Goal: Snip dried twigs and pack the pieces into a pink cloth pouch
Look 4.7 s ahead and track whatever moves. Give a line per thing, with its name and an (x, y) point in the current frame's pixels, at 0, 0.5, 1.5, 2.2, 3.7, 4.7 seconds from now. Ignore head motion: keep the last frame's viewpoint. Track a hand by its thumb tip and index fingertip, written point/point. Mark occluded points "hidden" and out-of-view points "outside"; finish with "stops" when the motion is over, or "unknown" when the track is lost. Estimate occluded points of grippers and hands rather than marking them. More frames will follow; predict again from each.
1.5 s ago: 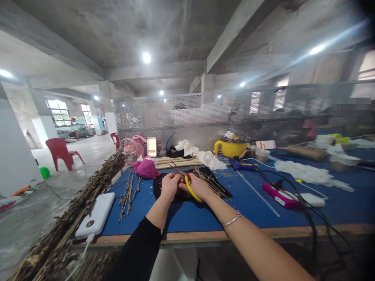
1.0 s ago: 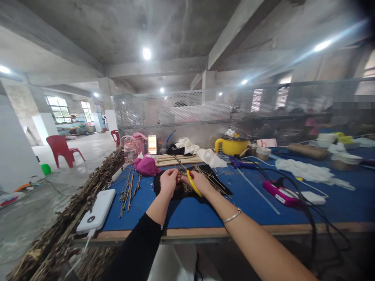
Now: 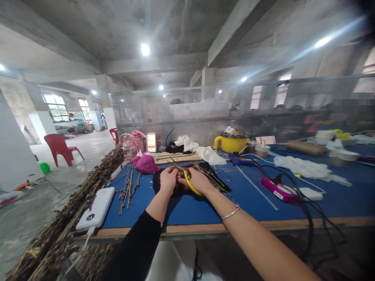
yellow-handled scissors: (186, 175) (186, 174) (186, 175) (186, 175) (216, 163) (213, 166)
left hand: (179, 169)/(179, 168) (179, 169)/(180, 172) (176, 169)/(179, 171) (176, 170)/(178, 174) (182, 170)/(185, 165) (209, 183)/(204, 175)
right hand: (179, 180)/(187, 174) (180, 178)/(187, 176) (180, 180)/(188, 176) (180, 181)/(187, 179) (207, 173)/(213, 171) (203, 175)/(209, 172)

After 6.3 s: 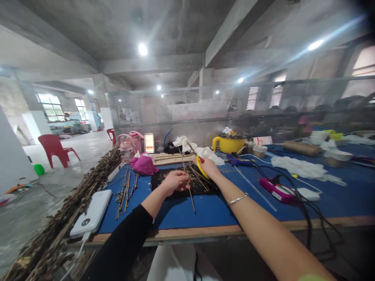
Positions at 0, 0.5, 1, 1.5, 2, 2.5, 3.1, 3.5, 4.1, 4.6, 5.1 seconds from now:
yellow-handled scissors: (197, 159) (194, 163) (188, 165) (191, 165) (193, 164) (194, 166) (196, 164) (197, 162) (187, 168) (191, 165) (187, 169)
long thin dried twig: (189, 184) (188, 187) (181, 174) (181, 173) (186, 172) (187, 173) (188, 171) (189, 170) (181, 179) (192, 208) (188, 197)
left hand: (191, 177)/(188, 178) (189, 177)/(185, 181) (172, 165)/(172, 169) (174, 170)/(173, 177) (162, 165)/(162, 165) (162, 166)/(162, 169) (165, 179)/(165, 176) (164, 176)/(166, 171) (169, 165)/(171, 165) (194, 188)/(190, 189) (181, 174)/(181, 173)
right hand: (191, 162)/(198, 165) (187, 163)/(189, 171) (180, 175)/(183, 177) (184, 174)/(187, 175) (188, 175)/(190, 175) (188, 177)/(191, 176) (189, 173)/(192, 172) (189, 171)/(192, 170) (182, 172)/(186, 179) (182, 171)/(187, 174) (180, 173)/(188, 177)

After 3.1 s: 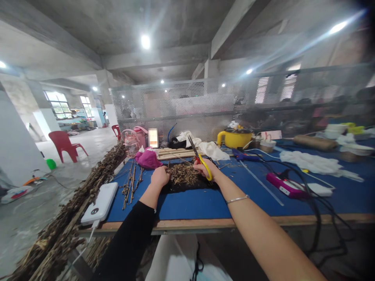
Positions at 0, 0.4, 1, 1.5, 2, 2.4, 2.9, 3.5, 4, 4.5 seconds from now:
yellow-handled scissors: (200, 158) (202, 156) (190, 162) (195, 158) (191, 163) (192, 165) stops
long thin dried twig: (192, 165) (193, 163) (185, 172) (196, 200) (192, 190) (193, 196) (194, 193) stops
left hand: (169, 173)/(169, 170) (167, 170)/(170, 165) (173, 159)/(175, 159) (198, 181)/(194, 183) (185, 168)/(185, 167) (190, 170)/(188, 170) (190, 171)/(187, 170) stops
right hand: (193, 167)/(196, 166) (193, 164)/(196, 164) (186, 166)/(189, 173) (186, 165)/(191, 168) (184, 167)/(192, 171) (184, 169)/(188, 172) (183, 169)/(189, 174) (184, 167)/(190, 178) stops

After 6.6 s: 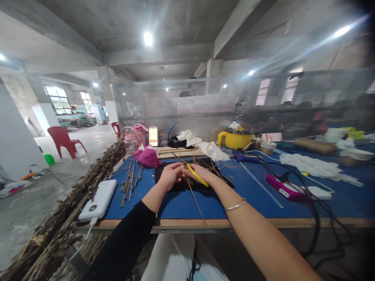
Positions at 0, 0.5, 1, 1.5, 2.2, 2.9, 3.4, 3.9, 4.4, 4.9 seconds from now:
long thin dried twig: (191, 189) (190, 188) (189, 188) (191, 189) (192, 188) (189, 185) (192, 183) (193, 178) (196, 186) (195, 189)
left hand: (185, 166)/(184, 166) (186, 166)/(186, 167) (184, 165)/(185, 166) (185, 165)/(185, 168) (184, 166)/(181, 170) (180, 159)/(180, 165) (184, 160)/(184, 167) (185, 160)/(186, 168) (188, 162)/(186, 170) (187, 163)/(185, 170)
right hand: (182, 173)/(186, 171) (182, 173)/(186, 171) (180, 171)/(186, 173) (181, 173)/(186, 172) (180, 174)/(185, 174) (182, 167)/(190, 172) (185, 172)/(191, 168) (184, 175)/(191, 168) (184, 176)/(191, 172) (184, 174)/(193, 175)

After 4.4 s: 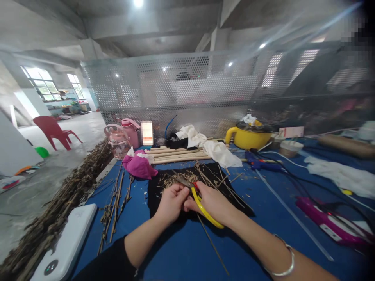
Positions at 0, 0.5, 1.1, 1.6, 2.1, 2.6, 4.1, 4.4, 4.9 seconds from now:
yellow-handled scissors: (195, 192) (194, 191) (198, 182) (199, 182) (196, 185) stops
long thin dried twig: (205, 229) (202, 230) (203, 218) (196, 222) (196, 226) (196, 223) (196, 220) stops
right hand: (185, 204)/(195, 193) (186, 200)/(198, 197) (189, 195)/(197, 190) (189, 189)/(198, 188) (186, 194)/(193, 188) (187, 193)/(196, 190) (184, 199)/(191, 186) (185, 196)/(193, 188) (186, 194)/(195, 190)

